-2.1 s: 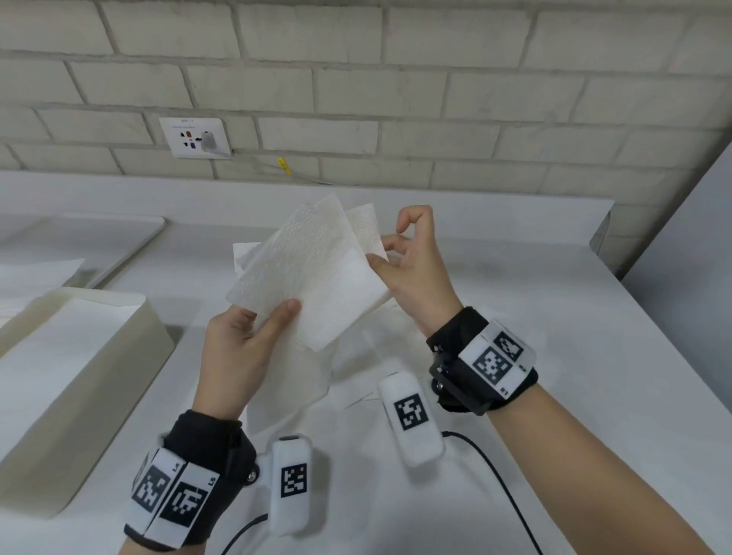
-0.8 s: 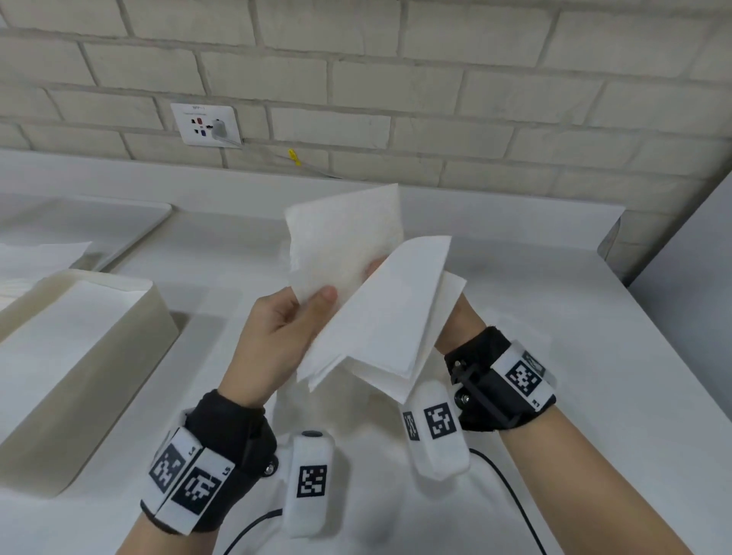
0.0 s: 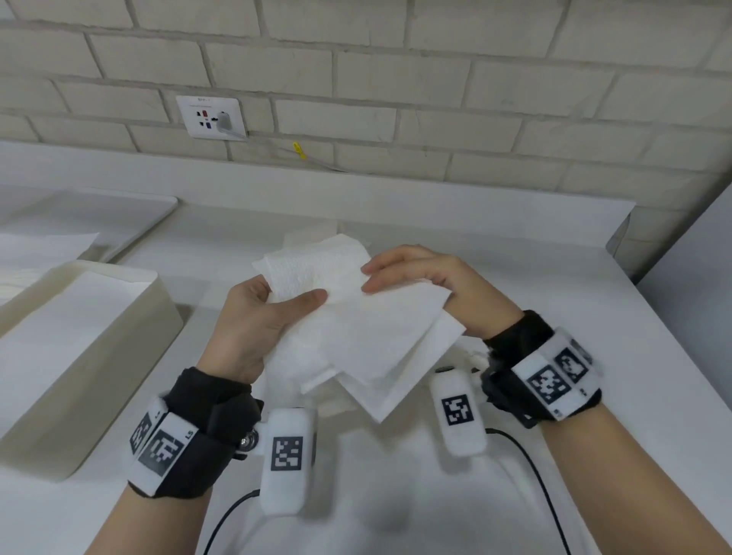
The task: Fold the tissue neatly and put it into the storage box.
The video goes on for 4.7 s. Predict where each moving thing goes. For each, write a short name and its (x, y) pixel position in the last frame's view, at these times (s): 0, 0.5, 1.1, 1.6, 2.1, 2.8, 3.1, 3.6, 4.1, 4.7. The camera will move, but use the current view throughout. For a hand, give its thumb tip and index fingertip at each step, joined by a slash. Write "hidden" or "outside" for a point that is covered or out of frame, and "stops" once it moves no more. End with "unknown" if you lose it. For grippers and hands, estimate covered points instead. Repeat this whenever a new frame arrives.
bunch of white tissues: (349, 320) (333, 314) (325, 306) (331, 285) (342, 266) (345, 314) (348, 313) (351, 299) (328, 315) (319, 309)
left hand: (323, 292)/(318, 279) (306, 281)/(305, 267) (292, 278)/(295, 269) (300, 283)/(304, 276) (284, 274)/(295, 270) (320, 294)/(336, 290) (319, 278)/(327, 321) (281, 275)/(312, 306) (278, 268)/(295, 312) (309, 286)/(315, 275)
right hand: (385, 306)/(363, 290) (369, 368)/(336, 280) (372, 253)/(351, 246) (370, 214)/(368, 198) (420, 185)/(433, 162) (371, 258)/(379, 228) (369, 263)/(361, 244) (406, 232)/(391, 218) (349, 265)/(345, 246) (328, 254)/(342, 234)

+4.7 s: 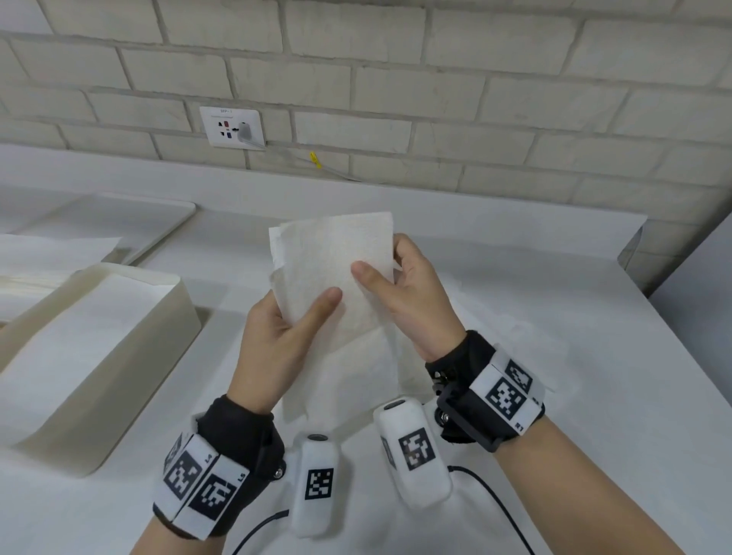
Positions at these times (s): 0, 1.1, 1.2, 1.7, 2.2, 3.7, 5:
bunch of white tissues: (340, 315) (273, 295) (273, 293) (270, 284) (282, 283) (280, 325) (268, 267)
left hand: (332, 292)/(337, 281) (272, 323)/(259, 284) (266, 321)/(254, 288) (256, 313)/(244, 286) (262, 313)/(247, 283) (263, 329)/(268, 306) (249, 304)/(233, 266)
right hand: (349, 262)/(362, 243) (298, 302)/(305, 286) (294, 298)/(299, 284) (295, 299)/(300, 289) (301, 309)/(312, 297) (330, 320)/(317, 308) (282, 281)/(296, 268)

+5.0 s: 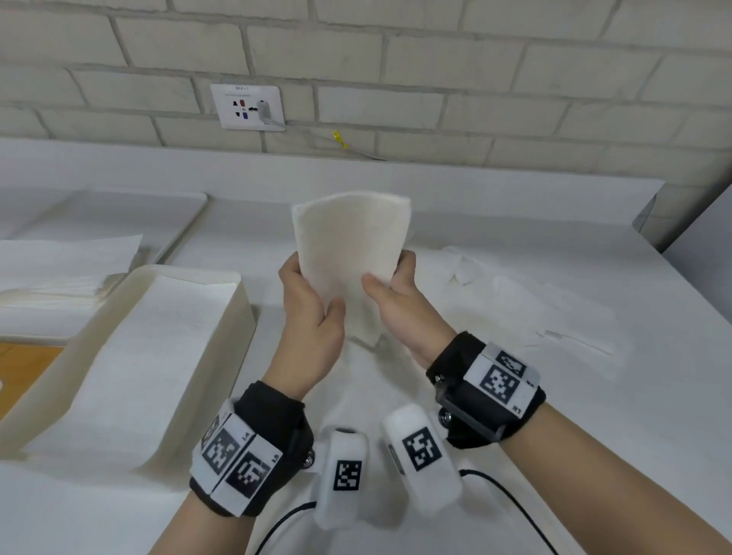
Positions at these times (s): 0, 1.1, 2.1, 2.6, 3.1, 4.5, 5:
bunch of white tissues: (351, 257) (222, 306) (173, 357) (173, 360) (167, 357) (172, 334) (172, 334)
bunch of white tissues: (480, 303) (480, 303) (480, 303) (480, 303) (480, 303) (480, 303) (466, 331)
left hand: (337, 297)/(317, 259) (177, 342)/(183, 298) unknown
right hand: (366, 271)/(375, 256) (278, 223)/(253, 206) (172, 355)/(139, 333) (206, 349)/(165, 312) (194, 354)/(171, 317) (423, 333)/(423, 310) (503, 352)/(494, 348)

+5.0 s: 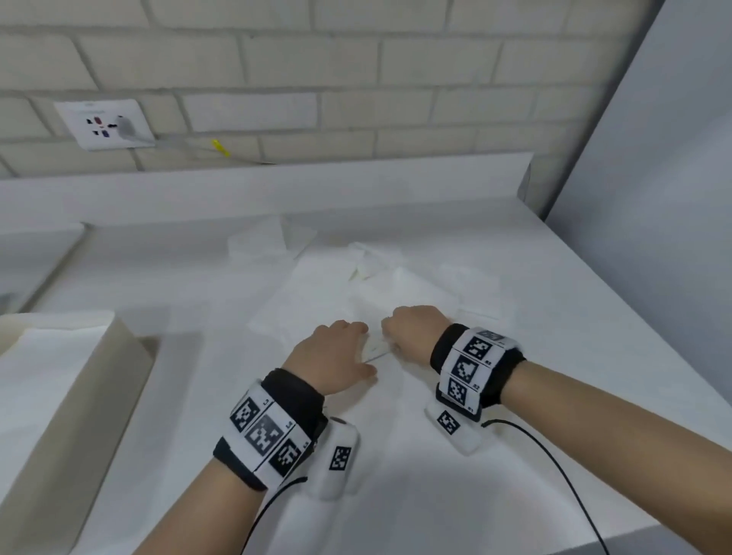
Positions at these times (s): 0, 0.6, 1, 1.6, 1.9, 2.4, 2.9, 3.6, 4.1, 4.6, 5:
bunch of white tissues: (368, 320) (378, 337) (366, 340) (352, 338) (354, 323) (363, 301) (366, 267) (364, 239) (357, 235) (339, 254) (347, 240)
left hand: (377, 367)/(368, 324) (366, 314)/(368, 321) (333, 296)/(340, 296) (318, 285)/(319, 282) (310, 283)/(310, 273) (302, 285)/(296, 273) (274, 249)/(278, 249) (239, 245)/(258, 234) (291, 268)/(303, 259) (317, 243)/(318, 230) (248, 226)/(307, 227)
right hand: (398, 335)/(393, 332) (381, 325)/(376, 309) (376, 291)/(379, 297) (359, 295)/(359, 294) (369, 262)/(366, 263) (398, 219)/(394, 221) (433, 197)/(429, 197) (427, 176)/(430, 149) (398, 199)/(396, 156) (377, 254)/(374, 230) (378, 234)/(380, 233)

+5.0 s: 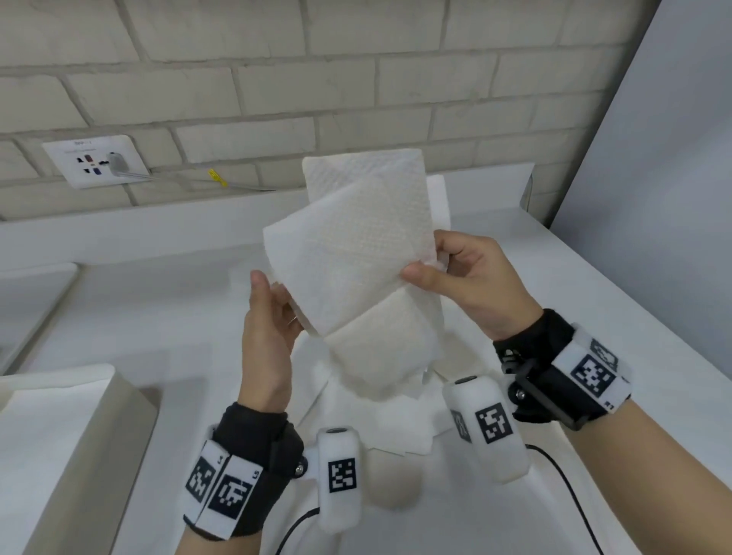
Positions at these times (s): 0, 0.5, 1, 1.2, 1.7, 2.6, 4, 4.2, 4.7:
bunch of white tissues: (364, 275) (357, 281) (354, 298) (346, 315) (352, 317) (393, 291) (372, 309) (387, 254) (371, 268)
left hand: (257, 269)/(323, 267) (337, 311)/(352, 328) (340, 301)/(355, 316) (359, 306)/(345, 309) (361, 306)/(354, 336) (285, 290)/(294, 285) (392, 310)/(401, 304) (333, 281)/(346, 281) (309, 261)/(346, 259)
right hand: (401, 269)/(407, 272) (382, 253)/(402, 282) (379, 274)/(398, 208) (350, 300)/(350, 206) (349, 279)/(341, 272) (448, 215)/(431, 215) (385, 270)/(362, 268) (440, 182)/(421, 169) (379, 212)/(385, 198)

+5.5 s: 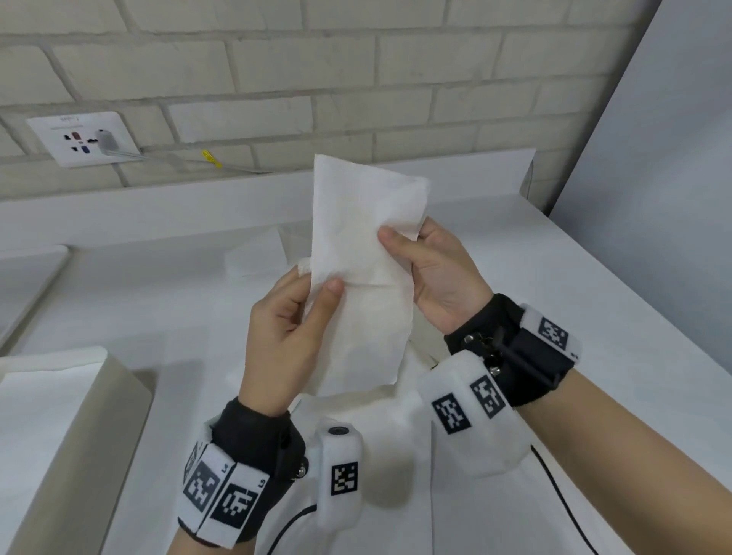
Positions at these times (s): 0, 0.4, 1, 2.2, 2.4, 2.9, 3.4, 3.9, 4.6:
bunch of white tissues: (360, 277) (365, 280) (365, 267) (240, 342) (216, 362) (193, 337) (257, 340) (229, 350) (185, 322)
white tissue sheet: (377, 412) (377, 412) (377, 412) (336, 471) (325, 473) (314, 443) (244, 398) (197, 408) (152, 387)
left hand: (340, 280)/(353, 303) (300, 271)/(322, 255) (284, 270)/(284, 257) (224, 319)/(221, 289) (197, 341)/(197, 313) (191, 343)/(187, 312) (234, 306)/(249, 301) (197, 333)/(212, 320) (191, 373)/(149, 343)
right hand: (378, 231)/(374, 218) (382, 223)/(386, 210) (411, 209)/(404, 197) (348, 455)/(300, 405) (362, 469)/(326, 436) (327, 352)/(323, 356) (290, 282)/(301, 301) (241, 325)/(268, 288) (215, 316)/(222, 299)

